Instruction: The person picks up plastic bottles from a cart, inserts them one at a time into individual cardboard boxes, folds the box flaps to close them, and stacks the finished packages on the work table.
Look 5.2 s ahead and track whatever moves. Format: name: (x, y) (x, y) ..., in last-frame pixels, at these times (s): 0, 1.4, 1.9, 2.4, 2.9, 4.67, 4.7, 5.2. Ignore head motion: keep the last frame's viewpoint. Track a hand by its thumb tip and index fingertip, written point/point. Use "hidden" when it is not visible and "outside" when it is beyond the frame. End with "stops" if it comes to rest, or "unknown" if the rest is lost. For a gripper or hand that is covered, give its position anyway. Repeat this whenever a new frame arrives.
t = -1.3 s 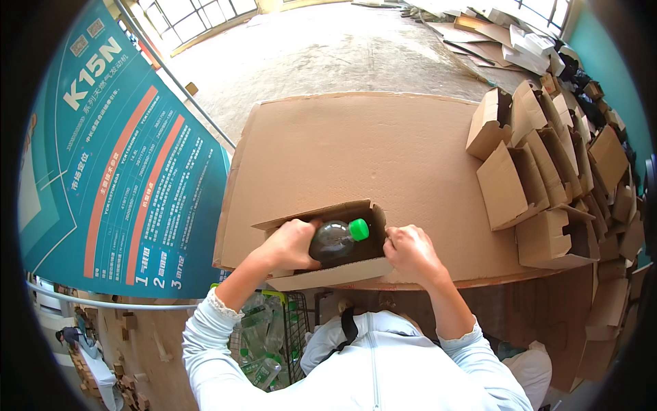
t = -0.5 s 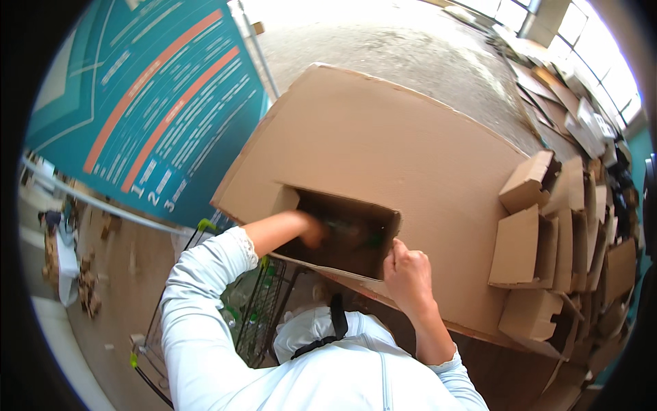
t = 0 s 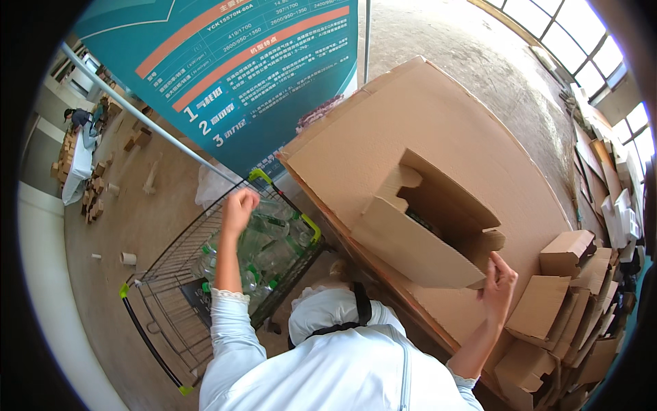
brown cardboard box: (431, 224) (421, 234) (425, 238) stops
clear plastic bottle with green cap: hidden (252, 169) (419, 245) (405, 247) (400, 251) (460, 263) stops
left hand: (251, 201)/(257, 199) (260, 195)/(248, 119) (400, 256)/(421, 234) (392, 256)/(411, 235) (394, 258)/(400, 251) (378, 231)/(379, 215) (378, 229)/(379, 216) (375, 231)/(376, 222)
right hand: (490, 260)/(487, 251) (464, 276)/(470, 266) (462, 279)/(469, 268) (460, 280)/(469, 268) (461, 276)/(469, 265) (455, 284)/(474, 270) (456, 284)/(474, 270) (460, 277)/(487, 261)

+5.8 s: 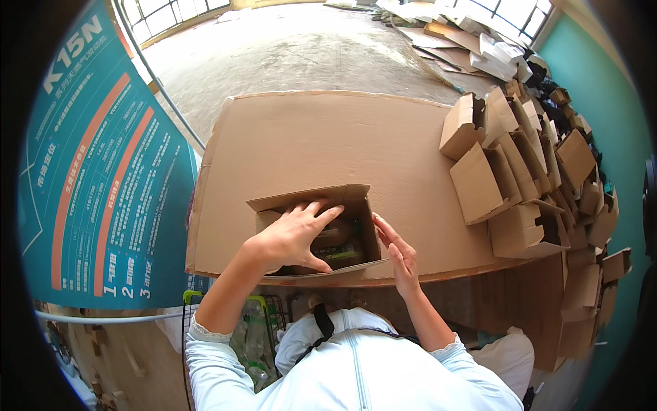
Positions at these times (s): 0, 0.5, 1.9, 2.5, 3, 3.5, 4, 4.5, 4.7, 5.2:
brown cardboard box: (316, 232) (316, 236) (289, 219) (276, 202) (252, 173) (224, 117) (228, 109) stops
brown cardboard box: (485, 183) (485, 183) (485, 183) (485, 183) (485, 183) (485, 183) (485, 183) (485, 183) (485, 183) (461, 176)
left hand: (325, 271)/(337, 207) (279, 260)/(272, 232) (295, 274)/(267, 222) (299, 248)/(269, 218) (264, 208)/(235, 182) (233, 128)/(213, 116) (238, 122)/(220, 108) (245, 163)/(235, 145) (315, 198)/(308, 178) (363, 256)/(359, 242)
right hand: (391, 244)/(378, 219) (362, 245)/(373, 207) (343, 197)/(313, 183) (327, 209)/(330, 166) (275, 214)/(281, 177) (264, 214)/(249, 183) (398, 279)/(401, 258) (473, 246)/(482, 228) (494, 217)/(508, 201) (463, 200)/(465, 197)

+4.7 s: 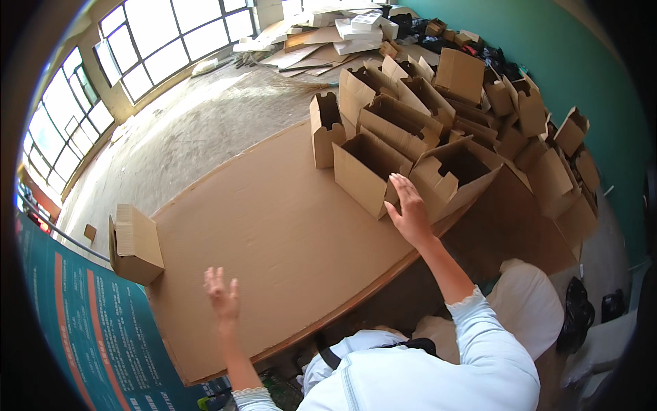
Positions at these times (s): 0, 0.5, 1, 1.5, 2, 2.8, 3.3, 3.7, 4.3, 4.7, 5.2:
brown cardboard box: (370, 172) (337, 184) (241, 330) (233, 331) (246, 328) (239, 337) (245, 327) (243, 334) (243, 331) (245, 334) (241, 338)
clear plastic bottle with green cap: hidden hidden hidden outside outside (261, 324) (245, 338) stops
clear plastic bottle with green cap: hidden hidden hidden hidden hidden hidden hidden hidden outside outside (242, 329)
left hand: (233, 282)/(218, 269) (289, 312)/(279, 302) outside outside outside (259, 332)/(259, 325) (231, 345)/(216, 330) outside (293, 408)/(273, 409) outside (248, 353)/(231, 324)
right hand: (388, 202)/(392, 177) (351, 205)/(352, 200) (277, 327)/(273, 324) (274, 334)/(266, 332) (291, 329)/(287, 328) (281, 336)/(282, 334) (292, 328)/(281, 328) (286, 320)/(279, 321) (286, 323)/(282, 325) (291, 327)/(282, 330) (286, 335)/(276, 334)

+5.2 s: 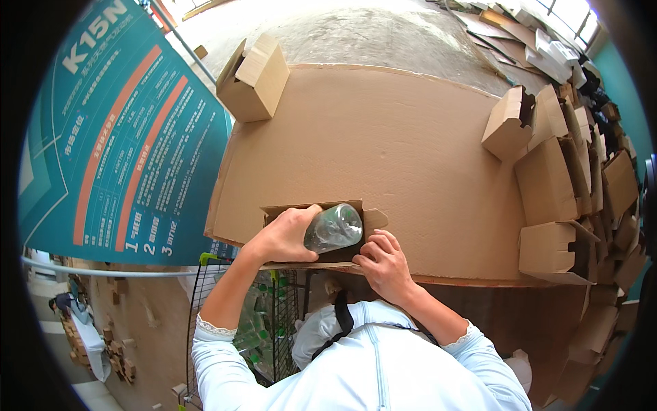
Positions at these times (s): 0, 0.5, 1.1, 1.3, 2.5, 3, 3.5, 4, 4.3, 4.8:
brown cardboard box: (318, 236) (317, 236) (318, 232) (310, 236) (295, 211) (236, 150) (240, 139) (233, 137) stops
brown cardboard box: (508, 123) (508, 123) (508, 123) (508, 123) (508, 123) (508, 123) (508, 123) (508, 121) (507, 122) (457, 121)
clear plastic bottle with green cap: (328, 230) (191, 245) (246, 304) hidden hidden hidden hidden hidden hidden hidden
left hand: (315, 256)/(321, 217) (212, 264)/(186, 236) (263, 315)/(254, 314) (261, 272)/(247, 245) (292, 245)/(287, 204) (241, 165)/(218, 146) (238, 150)/(219, 130) (250, 221)/(234, 191) (225, 286)/(207, 271) (237, 301)/(227, 294)
right hand: (363, 266)/(357, 259) (369, 266)/(387, 218) (360, 260)/(363, 229) (354, 245)/(377, 192) (342, 218)/(324, 188) (338, 228)/(323, 199) (482, 214)/(499, 192) (499, 110)/(516, 99) (500, 121)/(524, 121) (472, 139)/(474, 142)

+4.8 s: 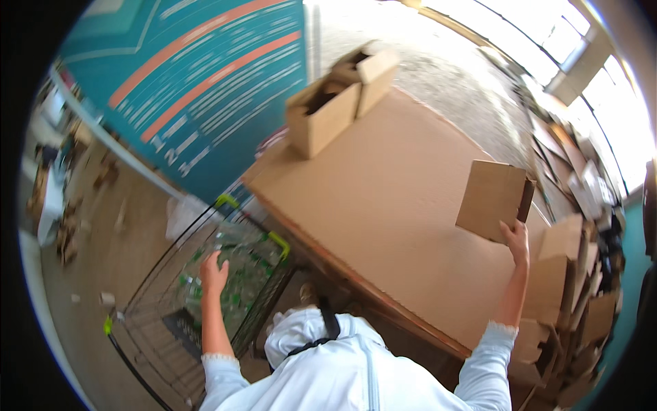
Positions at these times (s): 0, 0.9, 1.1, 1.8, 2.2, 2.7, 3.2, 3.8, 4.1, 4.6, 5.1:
brown cardboard box: (495, 201) (381, 263) (384, 256) (367, 260) (366, 258) (374, 256) (367, 256) (363, 218) (286, 192) (266, 172) (274, 165)
clear plastic bottle with green cap: hidden (206, 302) (195, 273) (377, 262) (363, 259) (370, 256) hidden hidden hidden hidden hidden
left hand: (226, 263)/(218, 252) (218, 313)/(208, 291) (204, 272)/(186, 260) (355, 274)/(363, 248) (347, 259)/(352, 251) (335, 280)/(336, 248) (342, 281)/(364, 240) (342, 254)/(347, 214) (279, 227)/(267, 188) (258, 194)/(245, 161) (275, 191)/(261, 160)
right hand: (501, 221)/(501, 224) (405, 295)/(396, 284) (406, 292)/(397, 278) (381, 299)/(382, 294) (378, 294)/(377, 284) (385, 292)/(401, 270) (380, 289)/(393, 247) (390, 242)/(399, 212) (398, 262)/(408, 233) (396, 278)/(407, 249) (356, 295)/(363, 266)

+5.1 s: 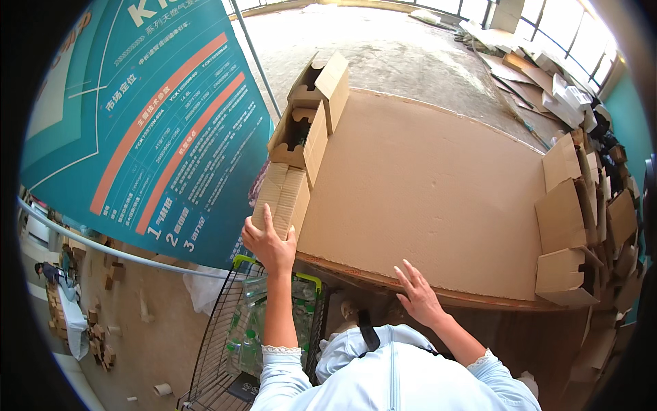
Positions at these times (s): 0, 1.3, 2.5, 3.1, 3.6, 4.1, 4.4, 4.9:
brown cardboard box: (569, 276) (569, 276) (569, 276) (569, 276) (570, 289) (568, 293) (537, 292) (483, 271)
left hand: (289, 229)/(266, 205) (292, 251)/(252, 244) (291, 250)/(253, 237) (272, 249)/(252, 242) (267, 262)/(269, 261) (291, 260)/(289, 253) (336, 263)/(338, 255) (399, 267)/(422, 247)
right hand: (400, 296)/(397, 268) (400, 309)/(401, 283) (386, 301)/(386, 275) (476, 284)/(491, 260) (577, 277)/(595, 270) (557, 295)/(563, 294) (517, 298)/(520, 297) (455, 294)/(454, 292)

